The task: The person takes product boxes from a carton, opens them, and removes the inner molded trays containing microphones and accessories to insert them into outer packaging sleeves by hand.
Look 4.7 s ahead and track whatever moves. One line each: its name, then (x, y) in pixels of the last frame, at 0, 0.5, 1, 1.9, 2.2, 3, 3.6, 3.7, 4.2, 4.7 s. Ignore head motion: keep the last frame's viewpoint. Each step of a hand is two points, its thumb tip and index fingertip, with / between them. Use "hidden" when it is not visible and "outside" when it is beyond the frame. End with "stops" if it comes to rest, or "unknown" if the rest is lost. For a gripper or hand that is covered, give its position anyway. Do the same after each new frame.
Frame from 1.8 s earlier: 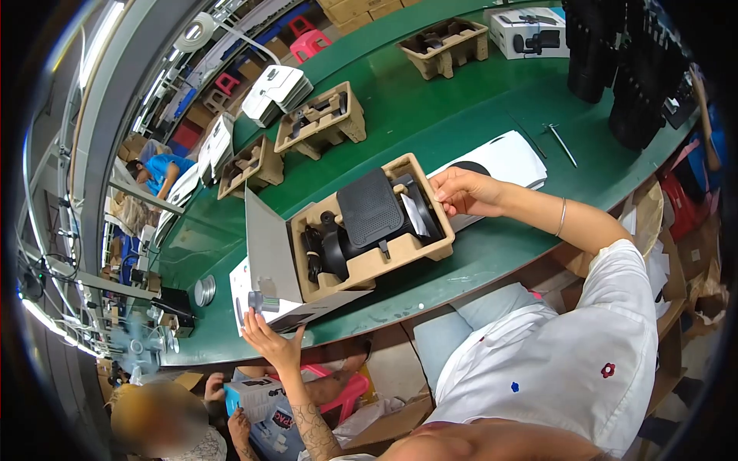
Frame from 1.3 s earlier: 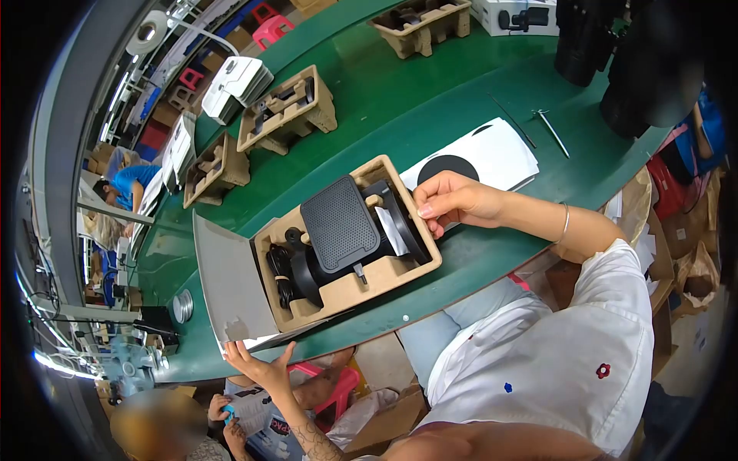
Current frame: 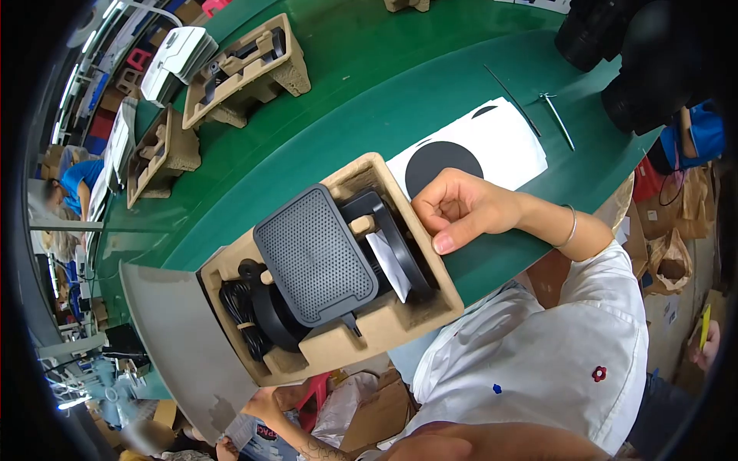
molded pulp tray with microphone: (329, 271) (329, 270) (329, 289) (299, 324) (295, 323) (279, 316) (272, 354) (272, 358) (283, 420) (298, 415)
white and blue microphone box: (202, 346) (199, 354) (193, 334) (189, 339) (186, 340) (190, 360) (178, 382) (178, 381) (192, 373) (197, 392)
left hand: (277, 372)/(215, 386) (275, 372)/(215, 388) (274, 368)/(211, 383) (266, 370)/(206, 390) (261, 369)/(204, 391) (255, 381)/(211, 382) (205, 419)/(225, 405) (210, 424)/(226, 409) (234, 453)/(223, 427) (232, 440)/(240, 417)
right hand: (429, 251)/(457, 237) (433, 250)/(456, 226) (415, 232)/(418, 228) (363, 268)/(354, 266) (359, 267)/(345, 266) (364, 304)/(331, 228) (374, 365)/(308, 235) (380, 374)/(314, 242) (374, 409)/(313, 378) (384, 411)/(330, 370)

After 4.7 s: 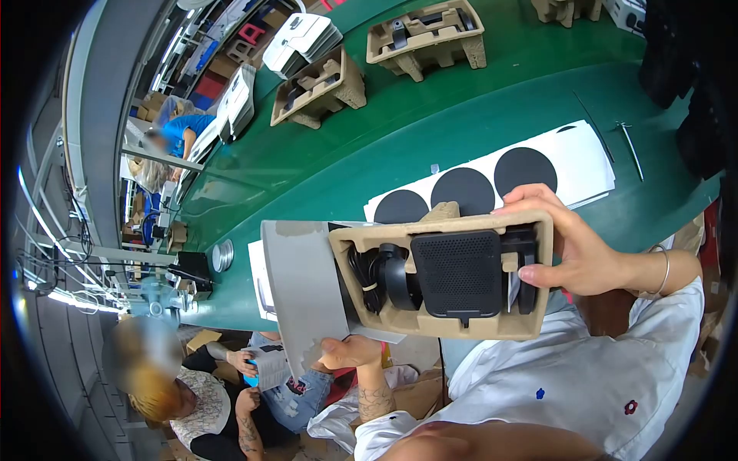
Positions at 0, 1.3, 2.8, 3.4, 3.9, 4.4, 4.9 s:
molded pulp tray with microphone: (444, 277) (433, 244) (445, 304) (417, 300) (404, 278) (394, 257) (396, 273)
white and blue microphone box: (300, 282) (281, 276) (308, 316) (293, 312) (270, 303) (231, 336) (224, 345)
left hand: (314, 340)/(329, 325) (284, 323)/(320, 332) (344, 249)/(358, 223) (320, 240)/(347, 209) (347, 374)/(287, 303) (280, 327)/(255, 308) (270, 352)/(235, 328)
right hand: (524, 278)/(498, 216) (502, 226)/(484, 175) (477, 313)/(460, 265) (413, 299)/(399, 255) (367, 258)/(370, 237) (359, 237)/(364, 220) (370, 270)/(363, 240)

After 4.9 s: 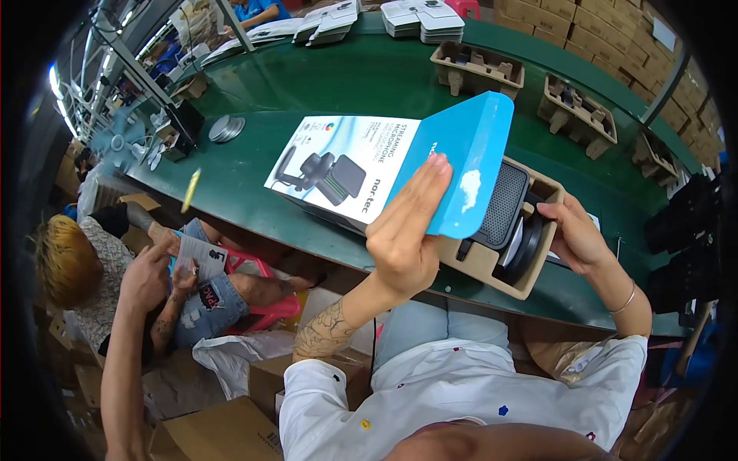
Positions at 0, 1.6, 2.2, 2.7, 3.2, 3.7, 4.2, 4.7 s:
molded pulp tray with microphone: (510, 226) (465, 85) stops
white and blue microphone box: (369, 173) (381, 68) stops
black round-base microphone stand: hidden hidden hidden hidden (666, 146) (543, 67) (529, 72) hidden
left hand: (411, 220)/(444, 160) (437, 130)/(446, 102) (448, 247)/(444, 205) (445, 246)/(435, 222) unknown
right hand: (540, 203)/(526, 183) (553, 120)/(556, 96) unknown

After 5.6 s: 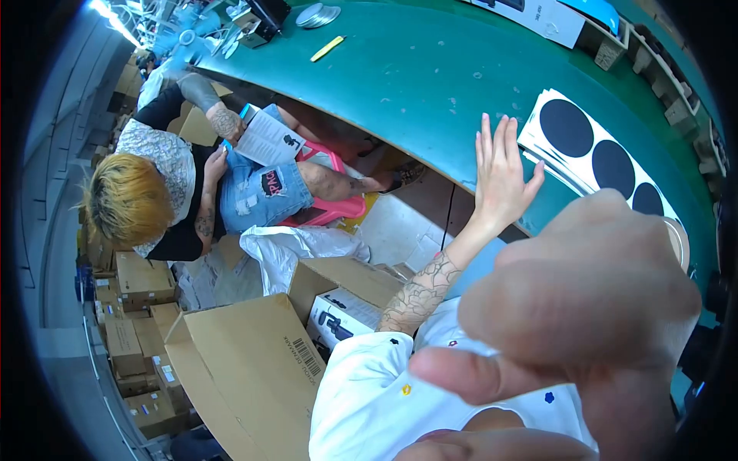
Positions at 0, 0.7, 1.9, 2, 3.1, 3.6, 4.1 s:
right hand: (410, 397)/(463, 338) (420, 359)/(441, 301) (417, 306)/(410, 280) (430, 289)/(412, 243) (453, 236)/(448, 220) (450, 233)/(459, 219) (455, 230)/(460, 220)

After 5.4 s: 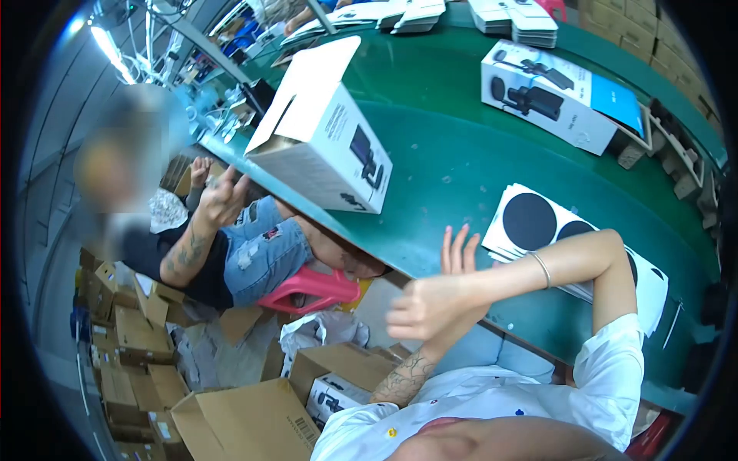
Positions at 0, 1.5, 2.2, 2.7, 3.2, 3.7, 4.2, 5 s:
white and blue microphone box: (325, 144) (401, 164) (419, 169) (437, 181) (434, 179) (428, 176) (429, 183) (463, 190)
molded pulp tray with microphone: hidden (389, 129) (452, 157) (473, 189) hidden hidden hidden (521, 249)
left hand: (496, 267)/(477, 237) (311, 157)/(296, 136) (436, 224)/(368, 180) (430, 255)/(422, 191) (386, 220)/(449, 121) (383, 218)/(451, 129) (386, 224)/(450, 129) (401, 225)/(470, 132)
right hand: (408, 326)/(406, 316) (469, 94)/(475, 79) (449, 159)/(464, 168) (469, 183)/(460, 189) (459, 169)/(451, 172) (450, 182)/(440, 172) (466, 162)/(456, 162) (554, 191)/(544, 195)

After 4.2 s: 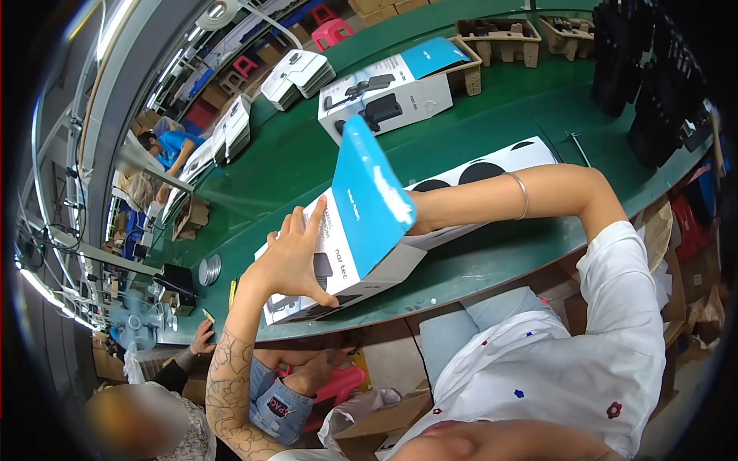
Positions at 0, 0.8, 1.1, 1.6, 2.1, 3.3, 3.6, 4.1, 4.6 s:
white and blue microphone box: (337, 251) (365, 233) (372, 233) (325, 227) (307, 265) (325, 260) (325, 255) (302, 252) (301, 240)
molded pulp tray with microphone: hidden (441, 235) (430, 223) (410, 203) (406, 210) (402, 224) (400, 221) (395, 204) (403, 195)
left hand: (330, 307)/(318, 200) (340, 299)/(332, 189) (416, 276)/(377, 156) (344, 244)/(325, 236) (322, 303)/(303, 301) (335, 325)/(323, 303) (328, 319)/(319, 297) (303, 301)/(303, 285) (315, 284)/(293, 280)
right hand: (347, 213)/(345, 218) (424, 172)/(423, 180) (434, 174)/(428, 179) (442, 185)/(438, 186) (440, 200)/(440, 199) (447, 238)/(448, 222) (445, 234)/(447, 220) (434, 203)/(431, 197) (428, 186)/(432, 192)

